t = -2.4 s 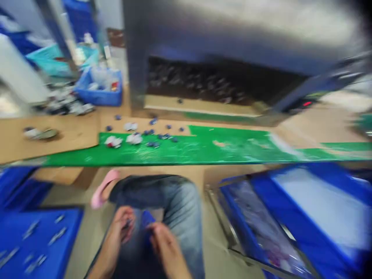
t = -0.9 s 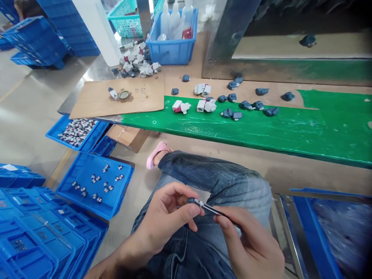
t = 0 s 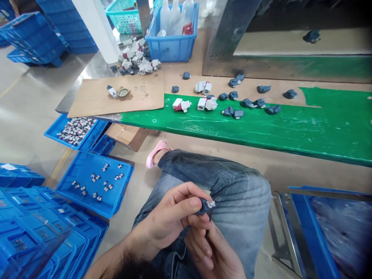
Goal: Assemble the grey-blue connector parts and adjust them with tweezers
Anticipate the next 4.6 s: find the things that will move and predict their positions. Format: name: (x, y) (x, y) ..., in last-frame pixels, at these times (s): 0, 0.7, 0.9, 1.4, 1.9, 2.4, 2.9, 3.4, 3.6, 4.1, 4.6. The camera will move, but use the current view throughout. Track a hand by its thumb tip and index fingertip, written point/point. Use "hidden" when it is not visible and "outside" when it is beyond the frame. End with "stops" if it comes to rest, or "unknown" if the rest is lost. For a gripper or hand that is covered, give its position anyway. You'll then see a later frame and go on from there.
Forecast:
grey-blue connector part with white insert: (205, 206) (185, 186) (181, 186) (183, 191) (185, 193) (189, 198) (197, 207) (205, 210) (203, 210) (204, 211) (195, 214)
metal tweezers: hidden (220, 207) (239, 221) (244, 225) (243, 230) (225, 215) (221, 216) (220, 217) (210, 218) (208, 219) (204, 221)
left hand: (201, 199)/(207, 200) (184, 183)/(184, 182) (182, 183)/(182, 182) (183, 187)/(184, 186) (185, 189)/(186, 187) (193, 199)/(193, 193) (199, 209)/(199, 203) (207, 216)/(202, 205) (206, 217)/(202, 208) (204, 210)/(199, 205) (196, 222)/(191, 231)
right hand: (207, 217)/(199, 234) (231, 201)/(206, 225) (270, 230)/(230, 253) (272, 229)/(238, 267) (269, 217)/(222, 256) (215, 221)/(209, 206) (213, 216)/(210, 210) (211, 216)/(203, 217) (211, 218)/(200, 225) (208, 215)/(197, 231) (201, 221)/(200, 233)

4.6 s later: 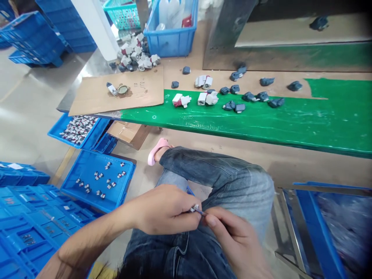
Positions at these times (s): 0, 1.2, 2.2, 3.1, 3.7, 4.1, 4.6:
grey-blue connector part with white insert: (196, 208) (185, 213) (186, 211) (193, 197) (192, 196) (192, 198) (186, 206)
metal tweezers: (205, 215) (192, 232) (225, 209) (217, 200) (214, 201) (213, 192) (203, 205)
left hand: (197, 216)/(192, 224) (193, 220)/(175, 229) (188, 216)/(186, 227) (193, 204)/(197, 194) (193, 202)/(195, 195) (189, 201)/(195, 197) (186, 193)/(186, 222)
right hand: (202, 214)/(201, 226) (193, 224)/(190, 252) (216, 211)/(207, 201) (200, 197)/(199, 195) (200, 194)/(197, 202) (198, 189)/(199, 202) (193, 201)/(192, 208)

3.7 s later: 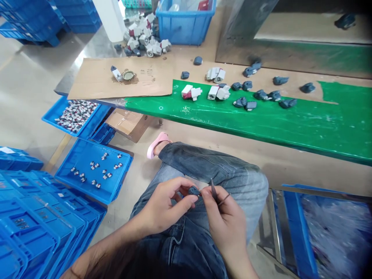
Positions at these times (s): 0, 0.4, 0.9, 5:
grey-blue connector part with white insert: (195, 191) (195, 193) (187, 200) hidden
metal tweezers: (217, 197) (216, 188) (204, 200) hidden
left hand: (196, 197)/(197, 190) (191, 196)/(198, 192) (188, 188)/(185, 216) unknown
right hand: (203, 189)/(199, 197) (201, 184)/(200, 197) (194, 196)/(192, 203) (132, 155)/(127, 156)

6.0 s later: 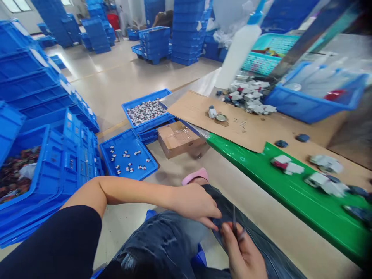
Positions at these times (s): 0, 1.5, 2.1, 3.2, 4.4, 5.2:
grey-blue connector part with white insert: hidden (244, 243) (241, 242) (231, 234) (235, 242) (236, 242)
metal tweezers: (237, 226) (258, 264) (260, 265) (238, 257) (241, 260) (236, 250)
left hand: (218, 231)/(208, 218) (252, 239)/(240, 241) (254, 231)/(247, 236) (231, 211)/(230, 233) (236, 223)/(230, 245) (240, 227)/(238, 242)
right hand: (222, 224)/(220, 229) (241, 250)/(234, 247) (233, 245)/(231, 249) (228, 256)/(226, 242) (229, 251)/(223, 248) (238, 251)/(226, 263)

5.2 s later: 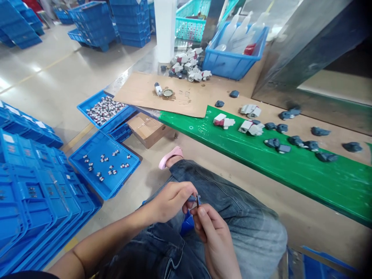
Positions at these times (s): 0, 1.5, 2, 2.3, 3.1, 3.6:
grey-blue connector part with white insert: (195, 198) hidden (222, 189) (220, 192) (223, 202) (226, 199)
metal tweezers: (198, 204) hidden hidden hidden (257, 219) (247, 216)
left hand: (194, 185)/(198, 197) (215, 137)/(203, 171) (238, 196)/(239, 199) (233, 202)/(242, 178) (227, 214)/(228, 196) (228, 203)/(231, 193)

